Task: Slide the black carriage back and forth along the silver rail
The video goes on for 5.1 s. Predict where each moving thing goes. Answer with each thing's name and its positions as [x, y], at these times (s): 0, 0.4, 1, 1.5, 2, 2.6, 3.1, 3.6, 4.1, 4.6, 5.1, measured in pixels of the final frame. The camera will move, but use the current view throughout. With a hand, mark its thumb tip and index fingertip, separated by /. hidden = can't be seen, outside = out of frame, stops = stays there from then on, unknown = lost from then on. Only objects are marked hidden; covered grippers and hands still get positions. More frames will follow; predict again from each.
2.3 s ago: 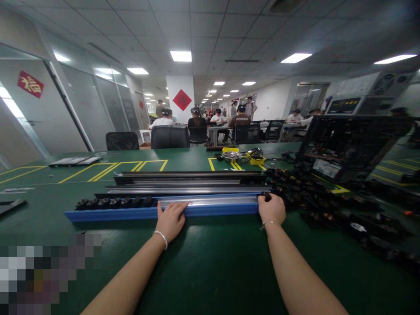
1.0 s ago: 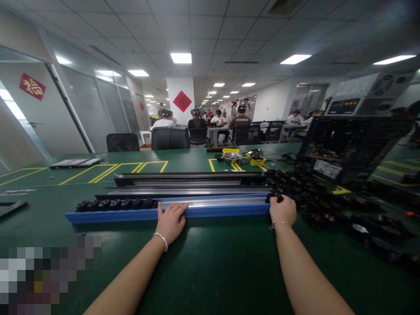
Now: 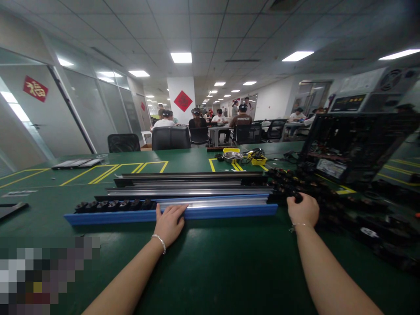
black carriage: [148, 205] [148, 205] [148, 203] [147, 203] [151, 204] [154, 204] [156, 204] [158, 204] [161, 204] stops
left hand: [180, 217]/[188, 205] [174, 211]/[177, 200] [152, 203]/[148, 197] [150, 203]/[146, 198] [154, 204]/[151, 198] [157, 204]/[155, 198] [157, 205]/[152, 199] [160, 205]/[155, 199] [162, 205]/[157, 199] [164, 205]/[159, 200] [166, 206]/[162, 201]
right hand: [293, 198]/[296, 194] [303, 204]/[308, 195] [265, 197]/[262, 192] [263, 199]/[257, 194] stops

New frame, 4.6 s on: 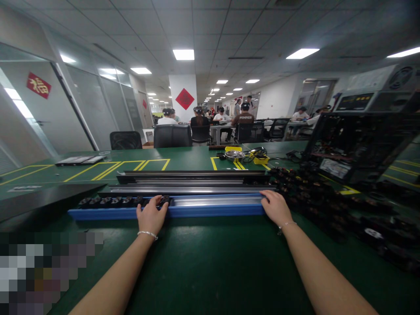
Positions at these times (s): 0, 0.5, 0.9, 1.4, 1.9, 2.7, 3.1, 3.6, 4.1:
black carriage: [164, 200] [166, 200] [169, 201] [171, 200] [174, 200] [179, 200] [182, 200] [183, 201] [185, 200]
left hand: [166, 203]/[162, 197] [168, 203]/[164, 198] [171, 203]/[167, 199] [173, 203]/[170, 199] [174, 203]/[172, 197] [179, 205]/[177, 196] [181, 206]/[179, 196] [183, 207]/[181, 196] [185, 210]/[182, 197]

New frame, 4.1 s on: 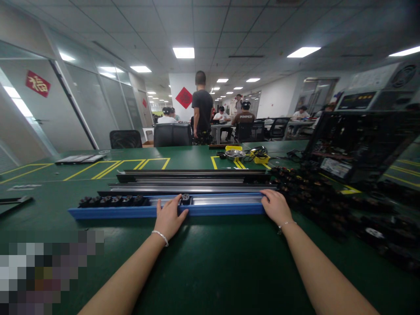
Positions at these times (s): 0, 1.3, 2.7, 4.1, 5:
black carriage: [186, 199] [192, 199] [199, 199] [203, 199] [207, 198]
left hand: [186, 209]/[182, 196] [187, 209]/[187, 201] stops
right hand: [265, 197]/[259, 193] [237, 203]/[232, 196] [211, 213]/[202, 203] [215, 214]/[207, 204] [218, 213]/[210, 204]

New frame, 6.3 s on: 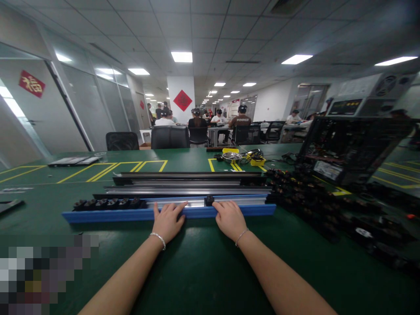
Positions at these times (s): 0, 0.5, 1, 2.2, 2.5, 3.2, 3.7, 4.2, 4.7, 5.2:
black carriage: [209, 200] [211, 200] [212, 200] [215, 200] [218, 200] [221, 200] [221, 200] [226, 200] [228, 200] [230, 200]
right hand: [219, 213]/[212, 206] [221, 212]/[214, 206] [221, 213]/[215, 207] [224, 211]/[219, 207] [226, 210]/[222, 208] [224, 204]/[227, 199] [220, 201]/[222, 198] [224, 200]/[226, 198] [227, 200]/[228, 198] [229, 200]/[230, 198]

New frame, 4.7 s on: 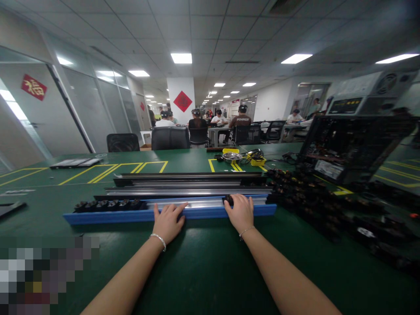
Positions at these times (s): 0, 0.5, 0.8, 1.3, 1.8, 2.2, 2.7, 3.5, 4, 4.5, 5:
black carriage: [228, 200] [231, 200] [232, 200] [233, 200] [234, 200] [237, 200] [240, 200] [245, 200] [249, 199] [251, 199] [256, 199]
right hand: [227, 201]/[228, 198] [229, 201]/[230, 198] [231, 201]/[232, 198] [232, 201]/[234, 199] [233, 201]/[235, 199] [236, 200]/[237, 199] [239, 200]/[240, 199] [243, 200]/[244, 197] [246, 199]/[247, 197] [248, 199]/[249, 198] [254, 199]/[254, 198]

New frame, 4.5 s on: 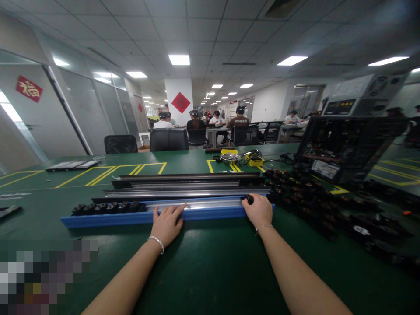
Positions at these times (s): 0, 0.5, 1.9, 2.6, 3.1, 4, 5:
black carriage: [249, 199] [254, 199] [265, 198] [269, 198] [274, 197] [314, 202] hidden
right hand: [247, 200]/[248, 198] [252, 199]/[253, 198] [261, 198]/[262, 195] [265, 198]/[266, 195] [270, 198]/[271, 195] [308, 202]/[312, 198] [257, 199]/[254, 194]

